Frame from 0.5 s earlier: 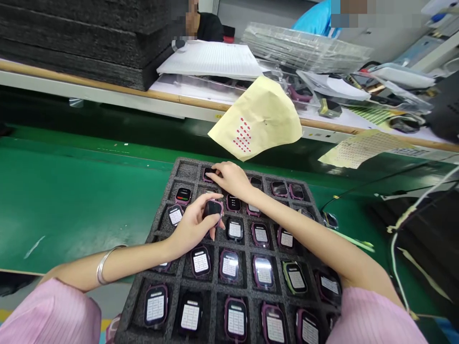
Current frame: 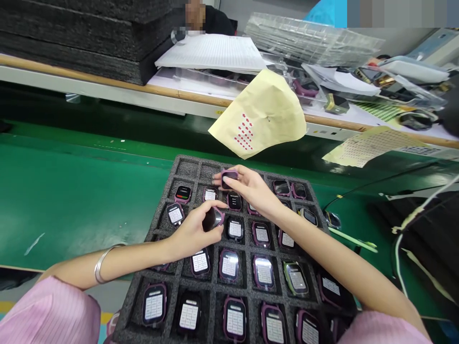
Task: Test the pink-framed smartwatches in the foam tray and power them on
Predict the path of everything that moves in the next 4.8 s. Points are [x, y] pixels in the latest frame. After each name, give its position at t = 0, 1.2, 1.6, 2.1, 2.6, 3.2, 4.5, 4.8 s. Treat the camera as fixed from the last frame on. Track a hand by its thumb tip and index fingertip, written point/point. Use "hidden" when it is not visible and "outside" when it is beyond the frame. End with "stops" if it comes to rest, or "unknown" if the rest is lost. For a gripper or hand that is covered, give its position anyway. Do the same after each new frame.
pink-framed smartwatch: [212, 219] [211, 217] [211, 215] [211, 214] [211, 216] [212, 214] [216, 208] [214, 207]
pink-framed smartwatch: [229, 179] [245, 213] [246, 212] [246, 214] [245, 213] [244, 215] [246, 206] [230, 175]
left hand: [221, 225]/[226, 208] [219, 222]/[226, 204] [218, 221]/[226, 204] [219, 221]/[227, 203] [219, 220]/[227, 205] [221, 220]/[225, 200] [218, 213]/[224, 194] [219, 213]/[221, 193]
right hand: [223, 177]/[222, 175] [249, 216]/[236, 198] [248, 216]/[237, 198] [248, 219]/[236, 199] [247, 216]/[237, 198] [247, 216]/[235, 200] [244, 219]/[238, 186] [221, 184]/[223, 168]

